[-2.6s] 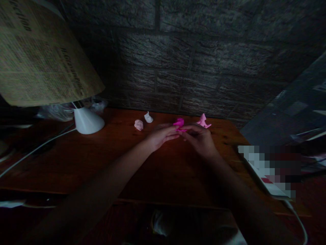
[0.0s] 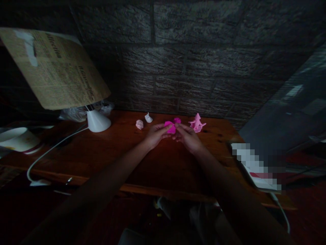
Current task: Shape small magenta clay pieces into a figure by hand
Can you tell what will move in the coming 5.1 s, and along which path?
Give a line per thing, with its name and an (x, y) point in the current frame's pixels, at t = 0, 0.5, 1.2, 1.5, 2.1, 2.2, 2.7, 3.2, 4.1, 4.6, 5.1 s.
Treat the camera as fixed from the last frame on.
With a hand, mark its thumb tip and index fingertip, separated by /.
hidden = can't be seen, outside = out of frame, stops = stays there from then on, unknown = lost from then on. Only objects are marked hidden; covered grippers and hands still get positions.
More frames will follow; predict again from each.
flattened magenta clay piece: (170, 127) (173, 127) (172, 129) (175, 127) (175, 128) (176, 130) (177, 127) (176, 131) stops
left hand: (173, 126)/(173, 126) (175, 125)/(175, 126) (175, 127)/(173, 128) (177, 128)/(175, 129) (176, 127)/(173, 125) (177, 128)/(175, 125) (177, 129)/(174, 126) (176, 131)/(174, 124) (177, 133)/(177, 132) (175, 128)/(174, 125) (174, 127)/(173, 124)
right hand: (175, 125)/(171, 129) (177, 123)/(174, 126) (174, 123)/(173, 129) (176, 120)/(174, 129) (176, 128)/(174, 127) (176, 129)/(174, 129) (180, 126)/(177, 126) (179, 131)/(175, 130) (177, 132)/(175, 131) (179, 129)/(177, 129) (180, 129)/(178, 129)

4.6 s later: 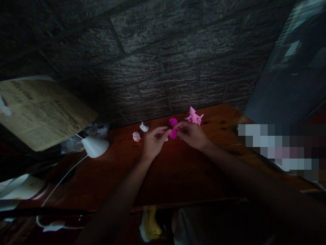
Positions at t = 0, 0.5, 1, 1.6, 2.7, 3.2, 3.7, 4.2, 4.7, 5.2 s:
tiny white clay piece: (167, 140) (167, 140) (167, 139) (170, 134) (169, 133) (171, 132) (172, 130) (170, 131) stops
left hand: (170, 131)/(168, 128) (168, 131)/(167, 127) (167, 139)/(166, 134) (171, 138)/(171, 134) (170, 136)/(172, 131) (172, 136)/(172, 132) (175, 137)/(172, 124) (174, 135)/(174, 129) (171, 134)/(172, 126) (170, 133)/(170, 126)
right hand: (174, 131)/(172, 131) (175, 130)/(174, 131) (176, 132)/(173, 132) (175, 132)/(169, 131) (174, 132)/(172, 129) (172, 130)/(173, 129) (173, 129)/(173, 127) (172, 129)/(173, 127) (174, 129)/(171, 125) (173, 130)/(171, 125)

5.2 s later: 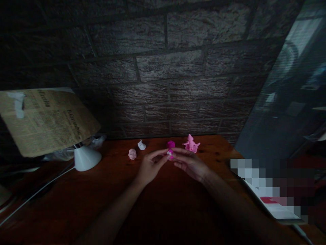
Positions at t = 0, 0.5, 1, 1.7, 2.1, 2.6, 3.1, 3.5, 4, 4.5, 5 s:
left hand: (169, 157)/(170, 150) (171, 159)/(172, 151) (170, 157)/(170, 153) (171, 159)/(172, 155) (171, 162)/(173, 157) (170, 161)/(170, 156) (170, 158)/(170, 154) (170, 159)/(171, 154) (169, 158)/(171, 154) (170, 158)/(170, 155) (169, 157)/(167, 148)
right hand: (173, 156)/(171, 149) (173, 160)/(170, 151) (171, 159)/(168, 153) (173, 158)/(168, 153) (174, 159)/(167, 159) (171, 158)/(167, 157) (170, 157)/(166, 156) (172, 154)/(169, 157) (173, 155)/(169, 153) (172, 156)/(171, 159) (170, 155)/(168, 154)

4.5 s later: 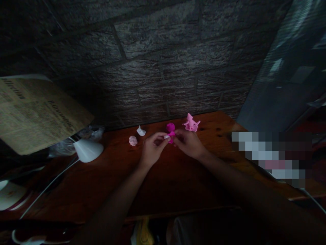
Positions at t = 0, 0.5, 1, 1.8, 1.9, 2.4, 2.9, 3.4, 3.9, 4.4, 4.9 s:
flattened magenta clay piece: (171, 138) (171, 137) (173, 136) (171, 138) (170, 139) (170, 139) (168, 140) (168, 139) (167, 140) (163, 138) (158, 135)
tiny white clay piece: (167, 137) (166, 135) (168, 138) (160, 143) stops
left hand: (170, 139)/(169, 137) (168, 138)/(166, 130) (171, 140)/(168, 131) (160, 134)/(162, 133) (163, 135)/(165, 133) (168, 140)/(169, 138) (166, 139)/(166, 138) (165, 139)/(167, 137) (166, 139)/(167, 136) (163, 137)/(162, 136) (157, 134)/(157, 133)
right hand: (172, 137)/(171, 140) (170, 136)/(167, 135) (174, 133)/(173, 137) (172, 136)/(168, 136) (171, 138)/(168, 137) (170, 138)/(166, 137) (168, 142)/(163, 137) (169, 144)/(165, 134) (169, 142)/(168, 133) (169, 138)/(168, 135) (167, 128)/(167, 129)

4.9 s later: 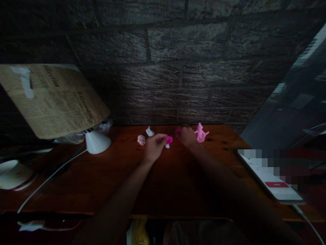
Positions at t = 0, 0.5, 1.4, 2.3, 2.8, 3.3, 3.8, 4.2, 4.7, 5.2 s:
round magenta clay lump: (178, 133) (177, 137) (174, 136) (178, 133) (168, 131) stops
left hand: (168, 138)/(168, 137) (169, 139)/(169, 138) (171, 140)/(173, 139) (171, 138)/(175, 136) (169, 137)/(169, 135) (167, 136)/(168, 135) (167, 136)/(167, 134) (169, 138)/(171, 133) (165, 136)/(166, 134) (169, 137)/(168, 134)
right hand: (176, 133)/(175, 134) (175, 135)/(173, 137) (171, 134)/(170, 136) (175, 128)/(176, 127) (174, 133)/(174, 129) (167, 137)/(166, 135) (168, 138)/(164, 137) (169, 138)/(167, 134) (167, 139)/(167, 136) (170, 135)/(168, 134)

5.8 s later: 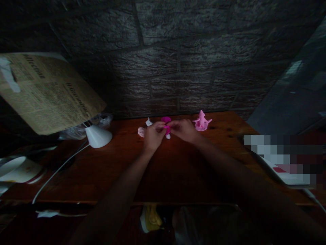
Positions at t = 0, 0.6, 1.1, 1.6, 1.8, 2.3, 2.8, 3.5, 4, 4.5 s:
right hand: (168, 130)/(164, 130) (166, 127)/(165, 125) (167, 124)/(166, 124) (170, 126)/(163, 125) (170, 125)/(164, 122) (170, 126)/(163, 125) (169, 126)/(163, 124) (171, 124)/(166, 122) stops

